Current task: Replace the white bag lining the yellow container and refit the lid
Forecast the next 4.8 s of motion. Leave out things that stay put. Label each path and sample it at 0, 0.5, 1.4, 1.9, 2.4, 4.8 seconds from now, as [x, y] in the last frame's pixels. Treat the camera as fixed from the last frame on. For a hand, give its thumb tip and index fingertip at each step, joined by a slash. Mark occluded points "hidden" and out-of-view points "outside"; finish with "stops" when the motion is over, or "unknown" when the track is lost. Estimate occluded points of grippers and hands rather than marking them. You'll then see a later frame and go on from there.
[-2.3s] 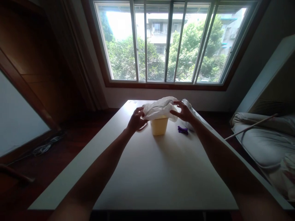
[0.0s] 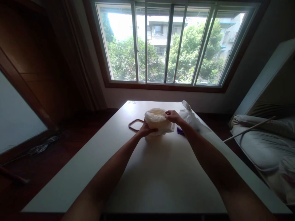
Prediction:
white plastic liner bag: [158, 122] [155, 125] [156, 129] stops
left hand: [158, 129]/[152, 117] [153, 136]/[142, 119] [152, 139]/[144, 120] [151, 139]/[142, 120] stops
right hand: [165, 117]/[165, 114] [165, 122]/[161, 117] [151, 127]/[151, 130] unknown

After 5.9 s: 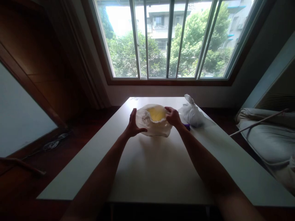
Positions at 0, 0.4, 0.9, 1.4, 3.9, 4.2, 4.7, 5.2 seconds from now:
white plastic liner bag: [154, 122] [157, 123] [157, 125] [158, 125] [164, 126] [163, 124] [164, 123] [162, 125]
yellow container: [157, 120] [157, 120] [156, 121] [157, 121] [163, 120] stops
left hand: [146, 130]/[135, 109] [155, 126]/[148, 112] [154, 126]/[150, 121] [155, 127]/[150, 122] [172, 120]/[172, 121] [145, 108]/[147, 109] [143, 127]/[142, 125] [143, 127]/[142, 128]
right hand: [167, 114]/[164, 107] [167, 114]/[164, 107] [164, 129]/[163, 107] unknown

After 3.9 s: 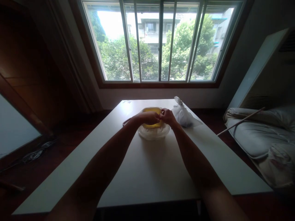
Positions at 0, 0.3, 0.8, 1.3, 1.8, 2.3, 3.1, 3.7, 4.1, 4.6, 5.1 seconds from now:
brown ring lid: [128, 122] [128, 122] [130, 123] [128, 125] [123, 119] [122, 117] [145, 107] [147, 109] [148, 111] stops
left hand: [159, 121]/[159, 122] [133, 111]/[136, 112] [133, 130]/[133, 128] [133, 130]/[132, 131] [125, 125]/[126, 126] [123, 124]/[124, 124] [137, 114]/[137, 114] [140, 117]/[140, 116] [140, 117]/[141, 116] [141, 119]/[141, 118] [142, 120]/[141, 118]
right hand: [160, 115]/[160, 112] [161, 113]/[159, 112] [161, 111]/[159, 113] [158, 113]/[158, 115] [157, 112]/[157, 116] [156, 107]/[158, 111] [158, 105]/[157, 104] [157, 108]/[155, 107] [158, 110]/[155, 110] [158, 112]/[155, 112] [157, 112]/[154, 112]

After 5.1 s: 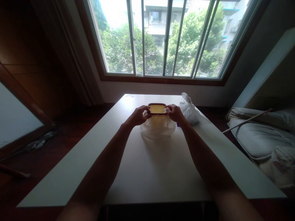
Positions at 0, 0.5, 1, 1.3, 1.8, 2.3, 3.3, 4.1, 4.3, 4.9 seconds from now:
left hand: [151, 116]/[150, 113] [151, 112]/[150, 111] [149, 109]/[147, 108] [145, 104]/[145, 103] [152, 111]/[150, 105] [153, 114]/[150, 109] stops
right hand: [167, 108]/[164, 108] [167, 106]/[164, 108] [171, 102]/[165, 103] [168, 109]/[167, 107] [161, 110]/[165, 109] [159, 115]/[164, 113] [166, 106]/[166, 107] stops

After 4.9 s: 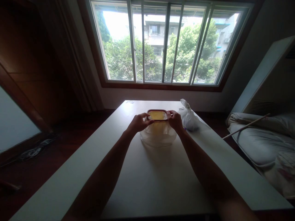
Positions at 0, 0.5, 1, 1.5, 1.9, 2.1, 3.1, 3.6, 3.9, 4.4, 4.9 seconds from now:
brown ring lid: [157, 115] [157, 115] [157, 115] [159, 116] [161, 115] [160, 116] [158, 109] [158, 114] [159, 116] stops
left hand: [154, 122]/[150, 116] [152, 121]/[149, 115] [152, 123]/[151, 118] [153, 122]/[154, 118] [155, 122]/[153, 116] [154, 121]/[153, 117] [149, 112]/[149, 106] [155, 122]/[154, 115] [154, 122]/[154, 117] [155, 123]/[154, 118] [156, 124]/[155, 118]
right hand: [168, 112]/[167, 113] [169, 113]/[167, 115] [168, 115]/[166, 115] [169, 115]/[168, 114] [170, 115]/[169, 113] [170, 114]/[169, 113] [165, 117]/[162, 115] [164, 121]/[161, 119] [163, 123]/[162, 121] [168, 113]/[167, 110] [169, 115]/[166, 112]

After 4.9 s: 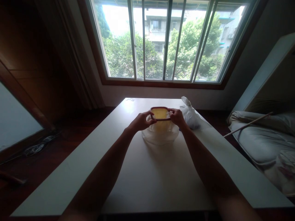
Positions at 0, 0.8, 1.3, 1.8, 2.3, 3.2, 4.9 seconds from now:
left hand: [156, 122]/[155, 115] [154, 116]/[155, 116] [153, 116]/[154, 116] [151, 117]/[153, 116] [151, 116]/[153, 115] [152, 117]/[155, 117] [153, 115]/[153, 112]
right hand: [170, 112]/[167, 109] [169, 113]/[165, 110] [168, 113]/[163, 110] [162, 113]/[158, 108] [156, 115]/[153, 109] [158, 115]/[154, 109] [172, 114]/[167, 117]

